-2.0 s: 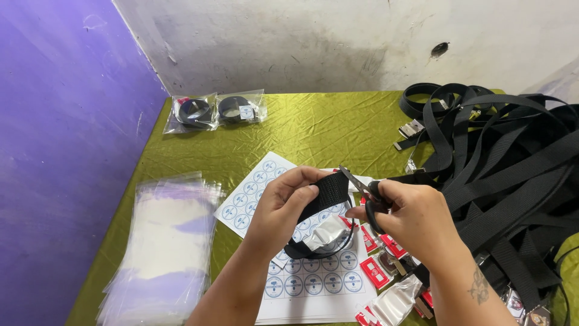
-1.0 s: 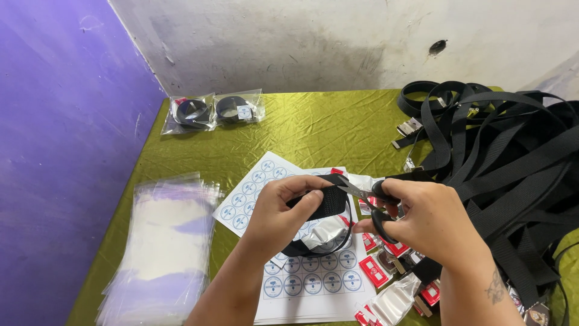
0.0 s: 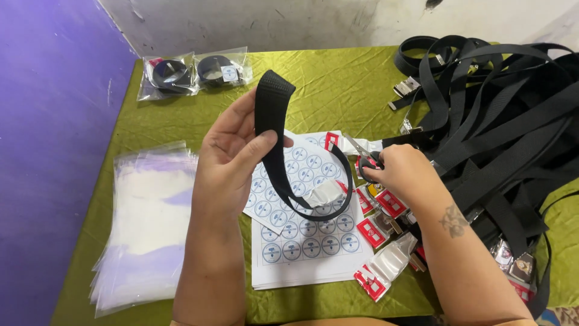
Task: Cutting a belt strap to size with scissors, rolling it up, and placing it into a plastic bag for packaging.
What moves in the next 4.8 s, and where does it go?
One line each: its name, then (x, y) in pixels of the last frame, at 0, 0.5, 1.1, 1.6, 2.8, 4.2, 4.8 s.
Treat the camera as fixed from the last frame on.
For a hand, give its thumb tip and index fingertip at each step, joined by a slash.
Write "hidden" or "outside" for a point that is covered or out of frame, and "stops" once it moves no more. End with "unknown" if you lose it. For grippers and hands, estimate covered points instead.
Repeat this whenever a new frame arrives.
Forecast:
black webbing belt with yellow buckle: (280, 168) (291, 161) (330, 146) (332, 144) (318, 151) (324, 152) (305, 166)
black-handled scissors: (365, 157) (349, 169) (342, 180) stops
left hand: (271, 143)/(264, 91) (268, 144)/(237, 63) (322, 167)/(326, 118) (322, 165)/(331, 141) (314, 140)/(318, 129) (319, 155)/(325, 128) (315, 147)/(326, 118)
right hand: (366, 171)/(389, 174) (353, 165)/(359, 160) (355, 90)/(350, 86) (338, 90)/(332, 87) (327, 107)/(322, 93) (366, 82)/(364, 62) (359, 120)/(374, 130)

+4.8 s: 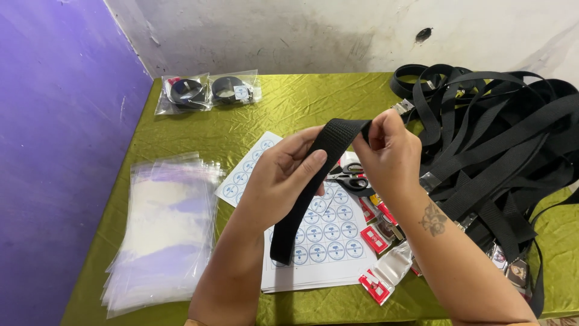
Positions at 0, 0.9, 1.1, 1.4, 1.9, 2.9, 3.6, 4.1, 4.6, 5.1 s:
black webbing belt with yellow buckle: (313, 172) (317, 155) (302, 158) (303, 148) (286, 157) (277, 166) (276, 176) stops
left hand: (324, 152)/(333, 129) (304, 176)/(307, 158) (295, 166)/(291, 148) (311, 161)/(298, 132) (327, 204)/(334, 177) (316, 184)/(327, 180) (328, 191)/(327, 185) (316, 183)/(323, 179) (313, 180)/(315, 170) (314, 180)/(311, 169)
right hand: (360, 134)/(373, 143) (368, 149)/(376, 141) (368, 154)/(378, 143) (360, 159)/(353, 156) (359, 176)/(349, 161) (337, 204)/(337, 181) (341, 188)/(324, 178) (337, 194)/(329, 186) (335, 192)/(336, 196) (343, 183)/(335, 174)

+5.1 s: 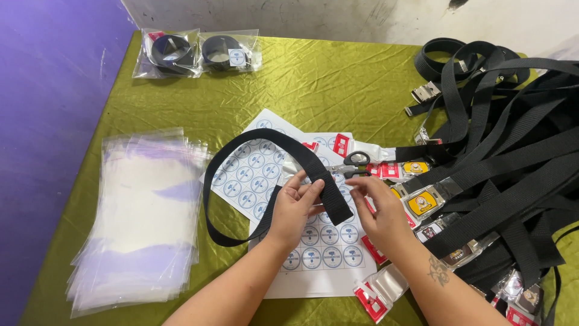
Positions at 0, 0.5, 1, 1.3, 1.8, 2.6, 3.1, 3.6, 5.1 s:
black webbing belt with yellow buckle: (276, 179) (283, 176) (283, 175) (285, 177) (290, 180) (290, 177) (296, 179) (295, 184) (320, 183)
left hand: (319, 183)/(316, 168) (327, 193)/(329, 183) (314, 182)/(323, 174) (303, 176)/(319, 170) (309, 177)/(314, 167) (299, 180)/(313, 168) (319, 190)/(329, 177) (311, 183)/(316, 182) (333, 204)/(341, 229)
right hand: (354, 193)/(346, 181) (348, 202)/(333, 183) (338, 206)/(333, 196) (337, 207)/(337, 207) (336, 208)/(339, 179) (348, 227)/(325, 185) (336, 207)/(326, 196) (339, 210)/(337, 207) (365, 189)/(359, 177)

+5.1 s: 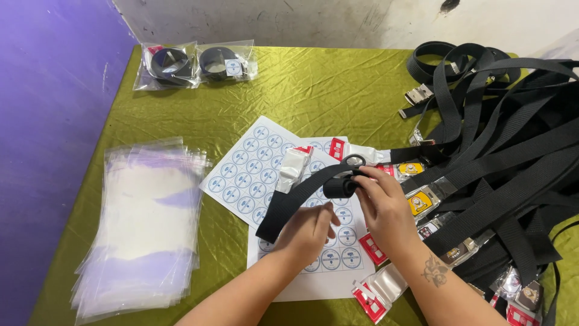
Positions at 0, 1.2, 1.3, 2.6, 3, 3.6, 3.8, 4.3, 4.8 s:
black webbing belt with yellow buckle: (315, 184) (347, 186) (347, 186) (330, 186) (346, 185) (343, 208) (340, 211) (325, 194) (316, 194)
left hand: (329, 204)/(338, 229) (353, 220)/(337, 183) (355, 222)/(338, 184) (337, 207)/(330, 191) (326, 196)/(329, 173) (354, 246)/(344, 178) (350, 241)/(345, 184) (344, 205)/(328, 179) (304, 186)/(331, 188)
right hand: (359, 188)/(353, 177) (352, 198)/(350, 184) (353, 197)/(351, 185) (326, 221)/(355, 157) (343, 198)/(341, 181) (349, 194)/(339, 180) (355, 192)/(340, 186) (372, 178)/(345, 171) (321, 220)/(321, 193)

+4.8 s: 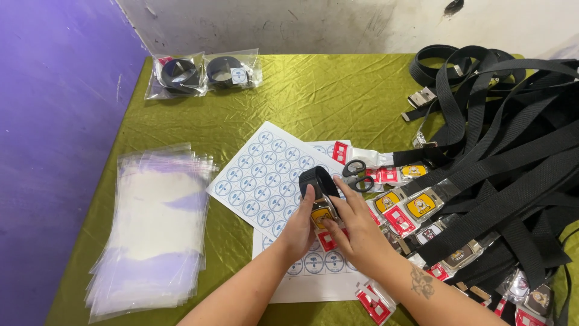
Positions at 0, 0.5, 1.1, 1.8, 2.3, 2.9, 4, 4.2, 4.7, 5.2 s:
black webbing belt with yellow buckle: (320, 196) (334, 184) (329, 192) (335, 198) (334, 198) (334, 198) (339, 194) (338, 192) (338, 196) (351, 186)
clear plastic bag: hidden hidden hidden hidden (152, 225) (154, 223) (252, 183) (249, 184) (251, 185) (251, 179)
left hand: (308, 188)/(335, 190) (325, 184)/(322, 180) (323, 214)/(334, 200) (218, 171)/(200, 144) (200, 180)/(190, 178) (178, 171)/(178, 176) (307, 186)/(302, 172) (306, 180)/(313, 179) (308, 183)/(309, 178) (308, 199)/(301, 185)
right hand: (325, 222)/(325, 195) (339, 198)/(328, 193) (347, 209)/(338, 177) (334, 221)/(335, 207) (333, 221)/(334, 206) (333, 221)/(334, 206) (333, 219)/(336, 201) (335, 215)/(341, 197) (334, 214)/(337, 197) (345, 204)/(352, 185)

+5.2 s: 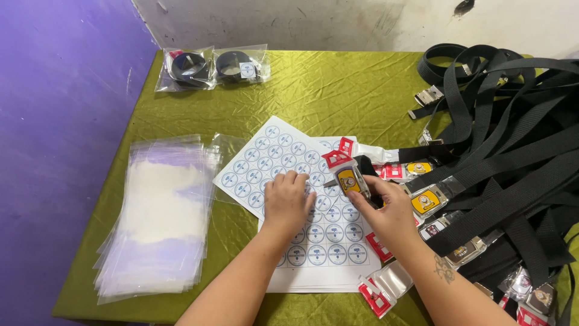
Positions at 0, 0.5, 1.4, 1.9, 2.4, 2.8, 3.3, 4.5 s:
black webbing belt with yellow buckle: (356, 179) (348, 195) (349, 195) (354, 188) (330, 189) (335, 185) (333, 193) (334, 187)
clear plastic bag: (258, 171) (257, 169) (264, 164) (271, 163) (276, 164) (278, 162) (284, 146) (299, 156)
left hand: (313, 192)/(306, 178) (304, 190)/(302, 190) (299, 188)/(297, 169) (310, 198)/(305, 172) (326, 205)/(316, 172) (313, 201)/(321, 169) (288, 178)/(303, 159) (312, 179)/(323, 168)
right hand: (349, 196)/(357, 178) (342, 220)/(344, 199) (333, 218)/(344, 192) (348, 196)/(351, 188) (329, 212)/(325, 200) (330, 206)/(330, 191) (328, 215)/(327, 203) (330, 210)/(326, 198)

